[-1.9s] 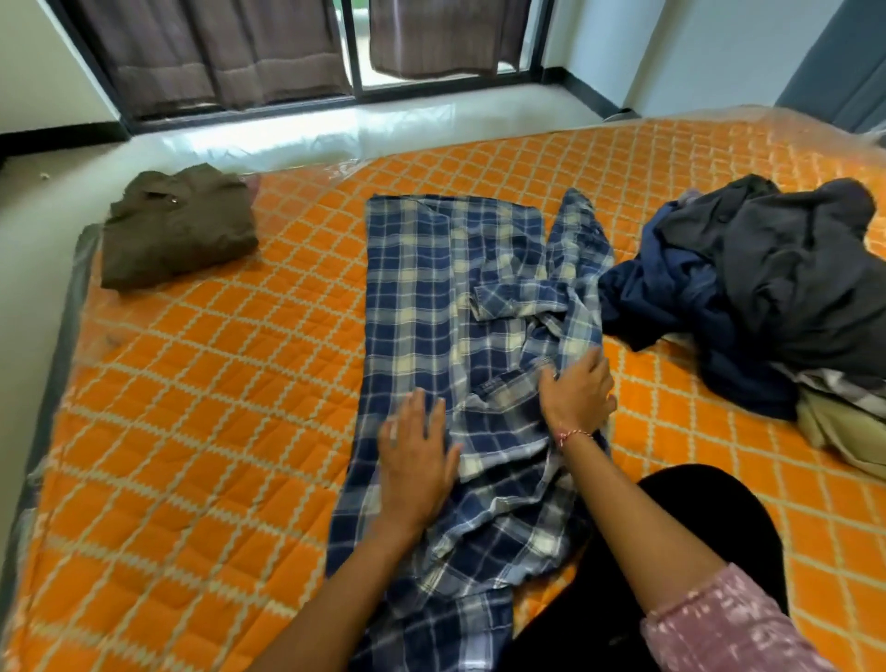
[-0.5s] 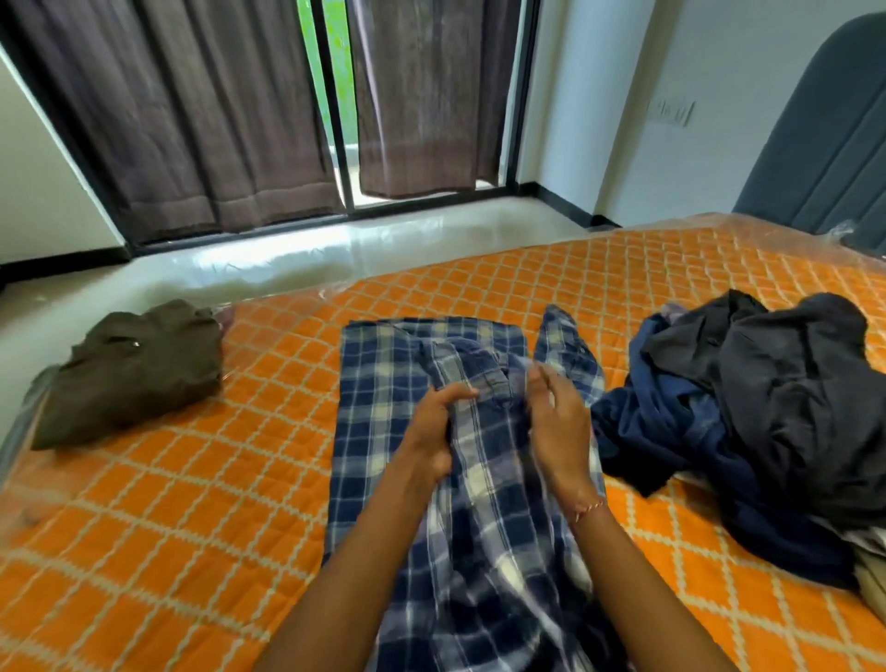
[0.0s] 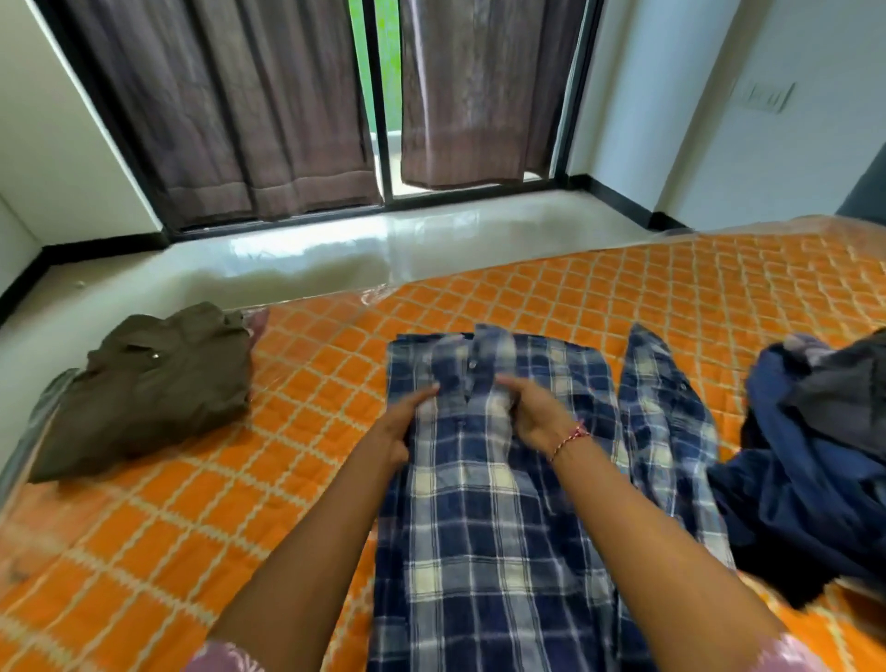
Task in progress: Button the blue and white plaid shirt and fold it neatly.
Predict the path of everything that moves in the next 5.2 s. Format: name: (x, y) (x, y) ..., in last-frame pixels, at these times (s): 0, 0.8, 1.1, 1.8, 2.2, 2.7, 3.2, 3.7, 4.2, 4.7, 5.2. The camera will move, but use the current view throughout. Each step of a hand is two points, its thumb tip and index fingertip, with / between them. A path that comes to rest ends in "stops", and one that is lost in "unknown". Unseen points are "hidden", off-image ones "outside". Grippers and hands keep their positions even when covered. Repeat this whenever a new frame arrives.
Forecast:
blue and white plaid shirt: (512, 533) (522, 601) (549, 626) (568, 644) outside outside outside outside (483, 629) (480, 541) (470, 543)
left hand: (447, 392)/(448, 406) (425, 484)/(403, 483) (478, 644)/(460, 592) (627, 577)/(620, 566) outside/(416, 658) outside outside outside/(348, 649) (504, 512)/(503, 489) (466, 418)/(473, 415) (448, 422)/(442, 420)
right hand: (492, 383)/(484, 384) (519, 474)/(538, 454) outside/(501, 636) (733, 530)/(732, 526) outside outside outside outside (538, 473)/(529, 476) (450, 357)/(459, 345) (492, 400)/(514, 374)

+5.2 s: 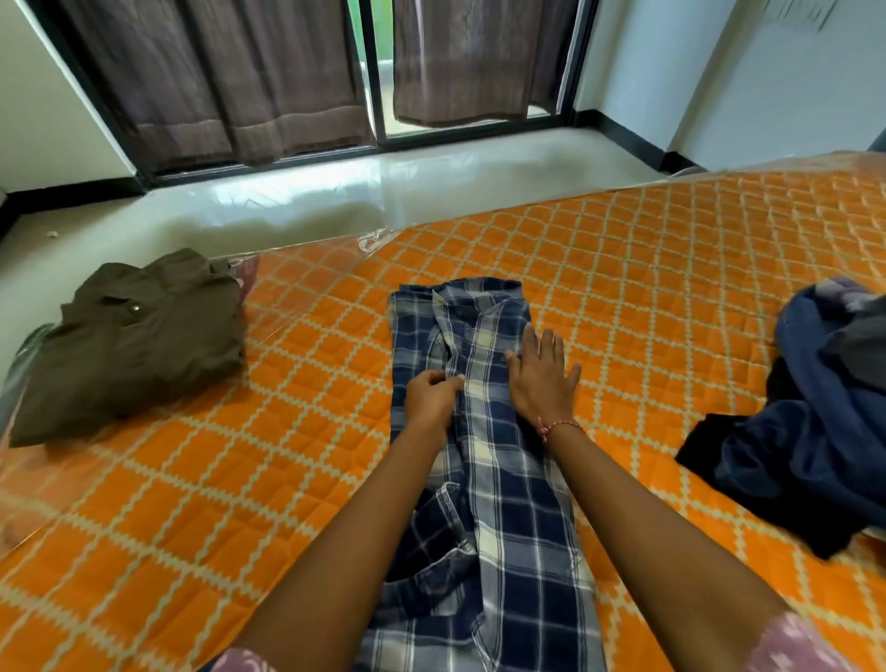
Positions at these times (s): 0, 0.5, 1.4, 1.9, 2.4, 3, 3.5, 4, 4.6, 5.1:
blue and white plaid shirt: (485, 499) (471, 633) outside (437, 639) (420, 572) (481, 484) (479, 488) (474, 561) (496, 671) outside
left hand: (460, 376)/(452, 374) (388, 522)/(376, 534) (130, 667)/(138, 662) unknown
right hand: (507, 353)/(529, 325) (475, 482)/(478, 444) outside unknown

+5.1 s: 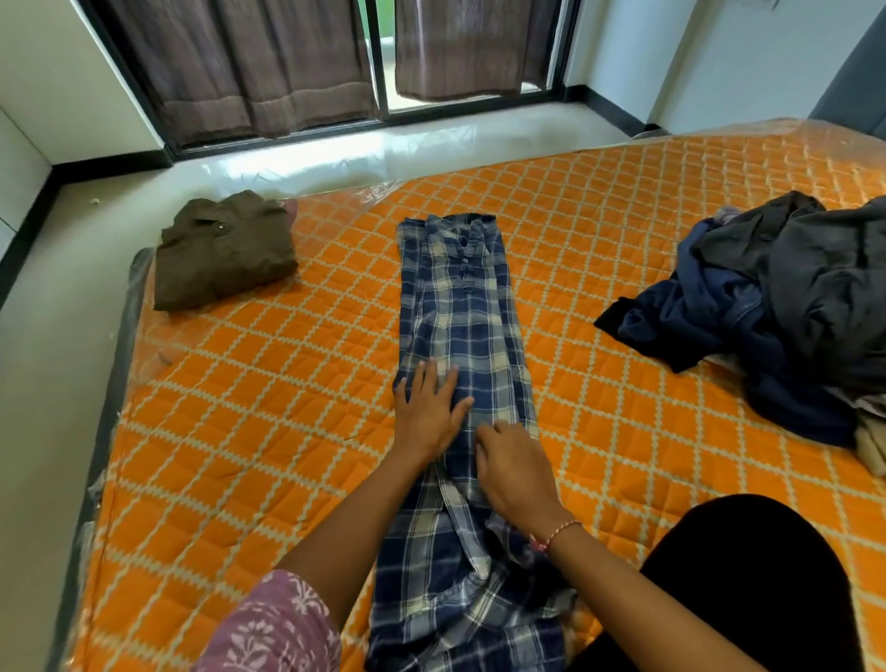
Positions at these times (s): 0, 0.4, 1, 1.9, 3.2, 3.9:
blue and white plaid shirt: (471, 416) (461, 408) (464, 359) (468, 404) (472, 412) (470, 437)
left hand: (465, 400)/(446, 363) (448, 374)/(423, 345) (427, 251)/(383, 241) (410, 381)/(435, 334) (450, 371)/(452, 367) (454, 380)/(450, 345)
right hand: (469, 446)/(476, 428) (456, 395)/(475, 372) (492, 244)/(510, 251) (525, 367)/(504, 333) (484, 321)/(478, 281) (467, 361)/(470, 331)

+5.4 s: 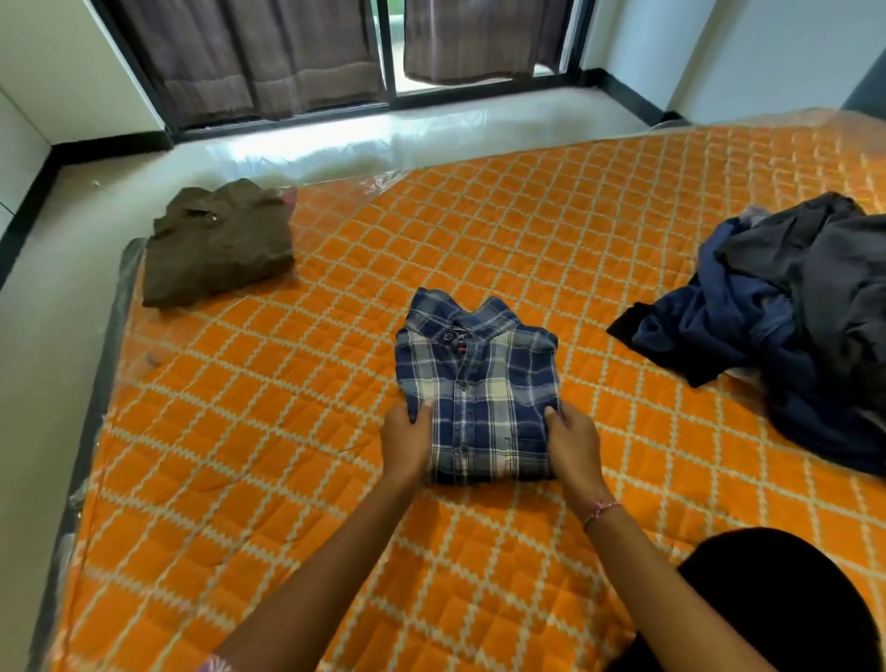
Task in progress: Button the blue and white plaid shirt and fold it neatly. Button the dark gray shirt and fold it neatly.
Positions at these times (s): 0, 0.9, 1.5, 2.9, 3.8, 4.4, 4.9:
blue and white plaid shirt: (478, 395) (487, 412) (489, 410) (469, 406) (240, 228) (232, 225) (232, 225)
left hand: (430, 399)/(429, 406) (524, 397)/(516, 368) (456, 338)/(439, 337) (410, 391)/(396, 376) (152, 208)/(148, 221) (185, 247)/(174, 234) (399, 257)/(362, 195)
right hand: (554, 407)/(539, 421) (556, 328)/(552, 346) (549, 340)/(562, 323) (494, 382)/(503, 360) (230, 191)/(260, 190) (292, 238)/(296, 217) (490, 301)/(495, 259)

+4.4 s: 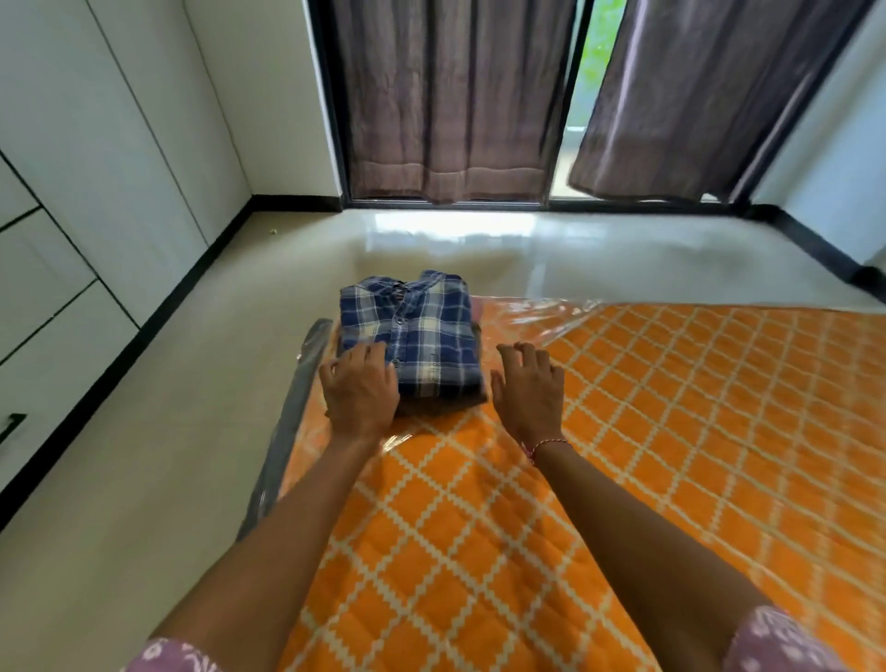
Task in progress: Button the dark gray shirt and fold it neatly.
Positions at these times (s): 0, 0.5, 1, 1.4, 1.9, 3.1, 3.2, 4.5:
left hand: (393, 373)/(384, 355) (730, 521)/(701, 429) outside outside outside outside outside outside
right hand: (501, 383)/(509, 359) (830, 602)/(852, 544) outside outside outside outside outside outside

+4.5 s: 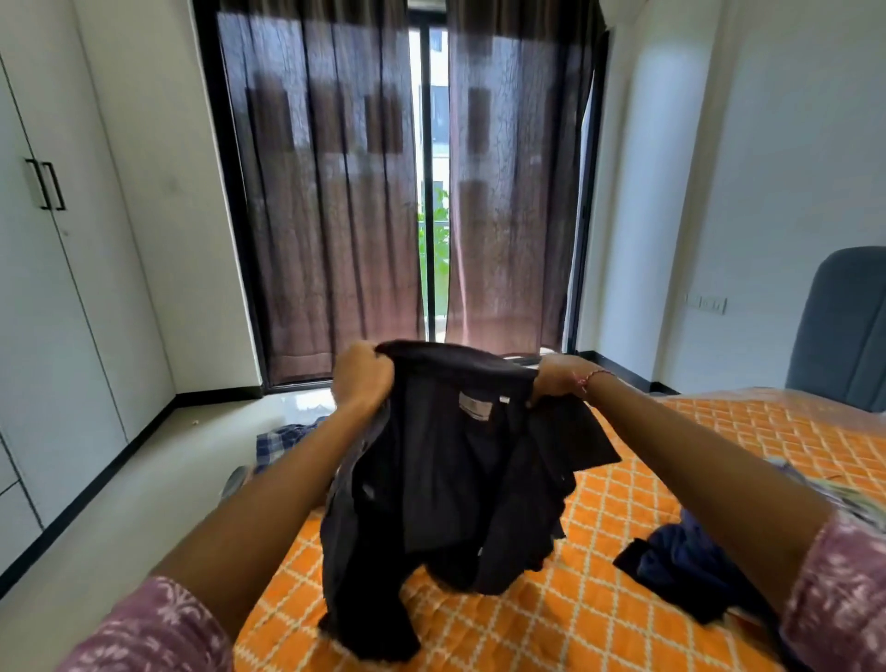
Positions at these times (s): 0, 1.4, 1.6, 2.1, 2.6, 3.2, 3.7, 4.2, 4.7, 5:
dark gray shirt: (450, 478) (485, 495) (475, 511) (476, 512) (482, 584) outside outside outside outside outside
left hand: (371, 361)/(379, 362) (361, 351)/(371, 364) (349, 387)/(369, 381) (385, 404)/(403, 394) (457, 485)/(435, 462) outside/(417, 614) (410, 636)/(404, 645) (414, 639)/(404, 649) (423, 593)/(419, 603) (428, 591)/(423, 604)
right hand: (518, 403)/(534, 388) (578, 318)/(572, 315) (541, 396)/(544, 389) (508, 406)/(513, 401) (483, 467)/(494, 456) (542, 657)/(534, 606) (466, 618)/(472, 630) (429, 625)/(444, 620) (442, 606)/(453, 608) (437, 601)/(443, 617)

